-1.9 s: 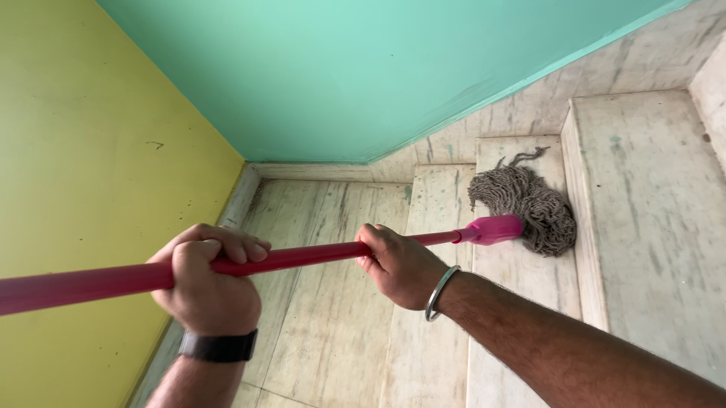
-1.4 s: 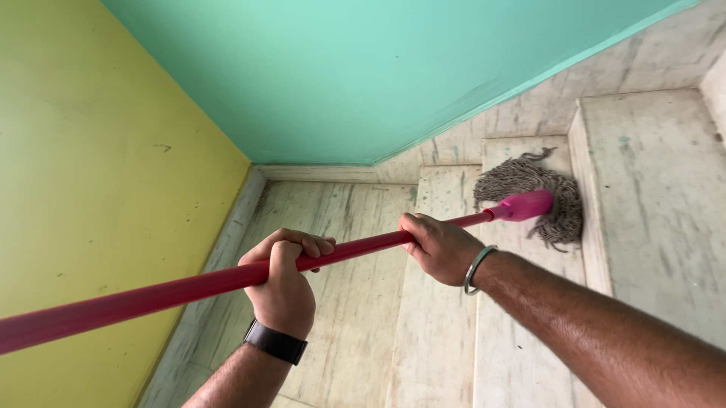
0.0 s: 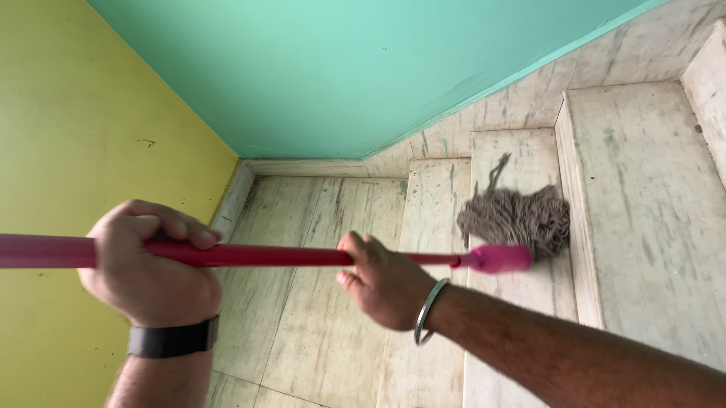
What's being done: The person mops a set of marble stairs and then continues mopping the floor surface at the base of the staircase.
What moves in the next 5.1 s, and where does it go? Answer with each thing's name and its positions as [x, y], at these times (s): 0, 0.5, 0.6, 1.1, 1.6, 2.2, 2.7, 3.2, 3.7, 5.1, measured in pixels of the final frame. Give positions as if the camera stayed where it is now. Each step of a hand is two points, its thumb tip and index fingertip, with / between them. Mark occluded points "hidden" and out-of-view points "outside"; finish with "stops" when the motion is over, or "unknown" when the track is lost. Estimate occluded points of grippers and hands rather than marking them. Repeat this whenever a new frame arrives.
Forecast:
red-handled string mop: [323, 257] [306, 301] [302, 300] [286, 217] [361, 234] [318, 237] [324, 251] [335, 255] [352, 244] [361, 246]
left hand: [133, 220]/[157, 232] [99, 200]/[110, 204] [82, 193]/[100, 205] [53, 247]/[88, 243] [337, 224]/[346, 202] [212, 207]/[222, 240] [179, 225]/[203, 261] [217, 260]/[225, 283] [263, 247]/[290, 265] [286, 255]/[310, 257]
right hand: [344, 278]/[351, 269] [320, 323]/[330, 326] [317, 322]/[325, 324] [303, 217]/[307, 217] [377, 247]/[378, 220] [340, 244]/[348, 231] [343, 262]/[352, 250] [362, 255]/[357, 245] [383, 245]/[377, 238] [384, 247]/[387, 241]

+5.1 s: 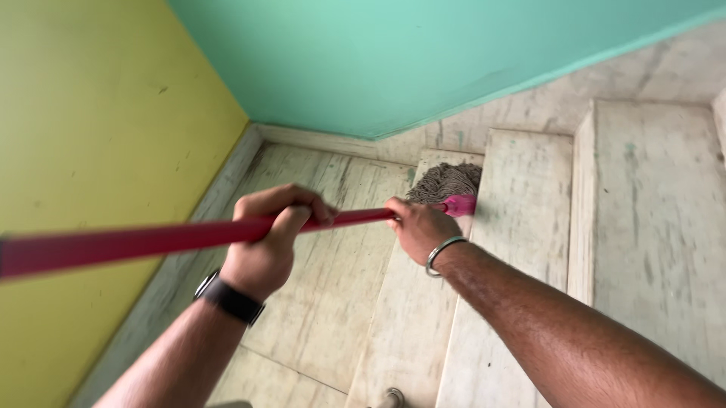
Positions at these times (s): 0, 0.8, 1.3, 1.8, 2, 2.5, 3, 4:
red-handled string mop: [369, 215] [362, 212] [333, 228] [335, 234] [355, 224] [350, 231] [296, 265] [362, 215]
left hand: [295, 209]/[319, 214] [303, 201]/[326, 209] [224, 198]/[256, 214] [226, 214]/[250, 228] [269, 213]/[293, 225] [254, 213]/[275, 241] [63, 207]/[112, 232] [287, 226]/[300, 223]
right hand: [389, 222]/[393, 216] [393, 220]/[391, 204] [368, 234]/[370, 230] [360, 243]/[369, 234] [381, 227]/[386, 221] [377, 234]/[384, 230] [330, 274]/[334, 269] [390, 214]/[391, 214]

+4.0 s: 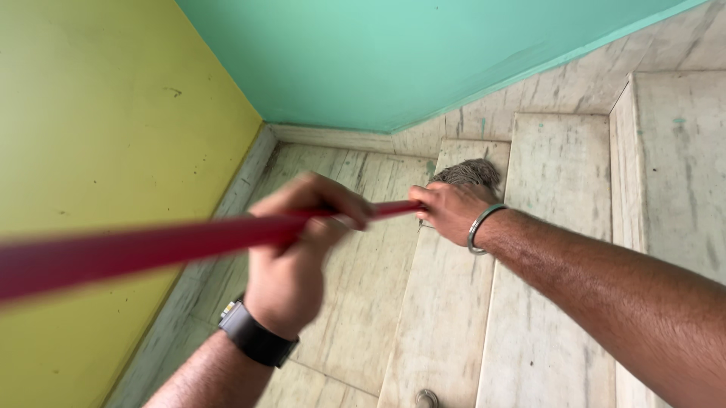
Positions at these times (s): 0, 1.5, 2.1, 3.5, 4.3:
red-handled string mop: [395, 209] [409, 219] [386, 216] [208, 224] [292, 195]
left hand: [322, 220]/[338, 216] [390, 271]/[391, 273] [368, 223]/[385, 231] [229, 246]/[241, 255] [417, 269]/[417, 207]
right hand: [420, 208]/[420, 208] [425, 215]/[421, 209] [391, 220]/[394, 203] outside outside/[44, 291]

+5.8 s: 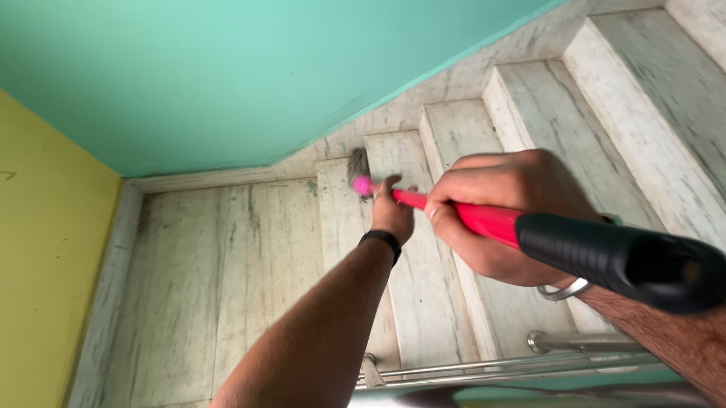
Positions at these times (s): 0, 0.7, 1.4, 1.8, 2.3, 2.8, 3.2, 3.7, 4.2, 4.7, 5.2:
red-handled string mop: [399, 196] [379, 265] [393, 234] [394, 230] [394, 250] [401, 226] [398, 236] [401, 241] [412, 213] [409, 248] [422, 221]
left hand: [413, 191]/[402, 177] [395, 268]/[382, 262] [397, 238]/[399, 239] [398, 242]/[392, 240] [398, 263]/[393, 267] [404, 233]/[400, 238] [400, 248]/[392, 250] [401, 253]/[391, 258] [406, 227]/[399, 224] [410, 261]/[403, 271] [420, 237]/[408, 246]
right hand: [436, 208]/[438, 212] [420, 298]/[423, 293] [420, 240]/[438, 245] [428, 205]/[440, 211] [432, 228]/[446, 232] [431, 213]/[444, 221] [432, 212]/[445, 220] [437, 203]/[452, 215] [428, 204]/[451, 214] [437, 186]/[456, 202] [463, 132]/[461, 155]

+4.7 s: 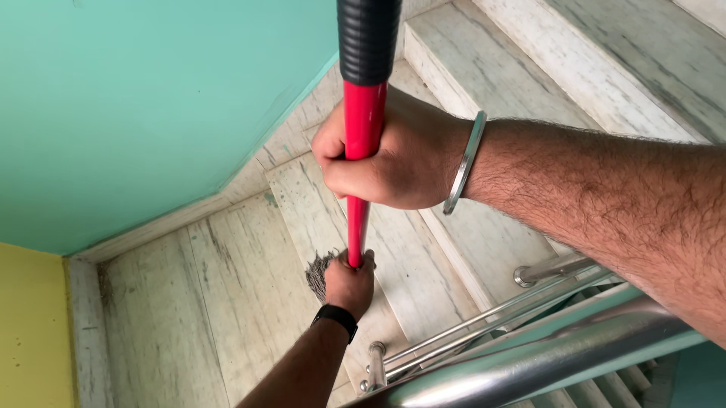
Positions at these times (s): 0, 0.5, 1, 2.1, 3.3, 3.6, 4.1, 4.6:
red-handled string mop: [356, 247] [363, 214] [357, 214] [360, 226] [349, 207] [352, 225] [356, 202] [354, 216]
left hand: [372, 253]/[370, 265] [376, 225]/[368, 238] [375, 227]/[368, 240] [374, 236]/[372, 245] [363, 205]/[358, 209] [367, 234]/[368, 244] [369, 211]/[364, 216] [367, 224]/[365, 235]
right hand: [339, 186]/[367, 196] [352, 116]/[362, 140] [352, 133]/[374, 145] [340, 133]/[367, 148] [333, 158]/[369, 156] [325, 158]/[372, 156] [329, 135]/[370, 143] [327, 144]/[369, 149]

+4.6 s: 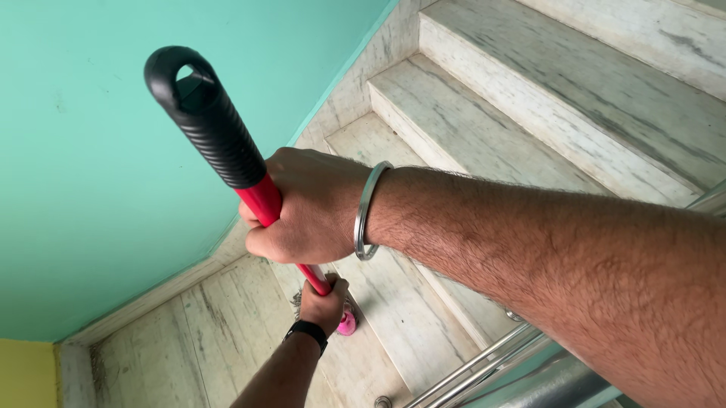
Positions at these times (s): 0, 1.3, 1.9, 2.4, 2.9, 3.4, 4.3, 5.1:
red-handled string mop: [319, 283] [319, 300] [313, 255] [287, 228] [332, 304] [289, 204] [309, 294] [310, 315]
left hand: [344, 281]/[344, 292] [348, 304]/[351, 316] [339, 255]/[330, 260] [303, 215]/[306, 197] [363, 313]/[358, 320] [322, 205]/[312, 208] [345, 273]/[343, 272] [337, 294]/[334, 278]
right hand: [260, 239]/[299, 240] [260, 249]/[303, 246] [262, 211]/[297, 216] [262, 226]/[288, 227] [265, 246]/[310, 243] [253, 167]/[294, 177] [307, 332]/[310, 332] [297, 349]/[317, 338]

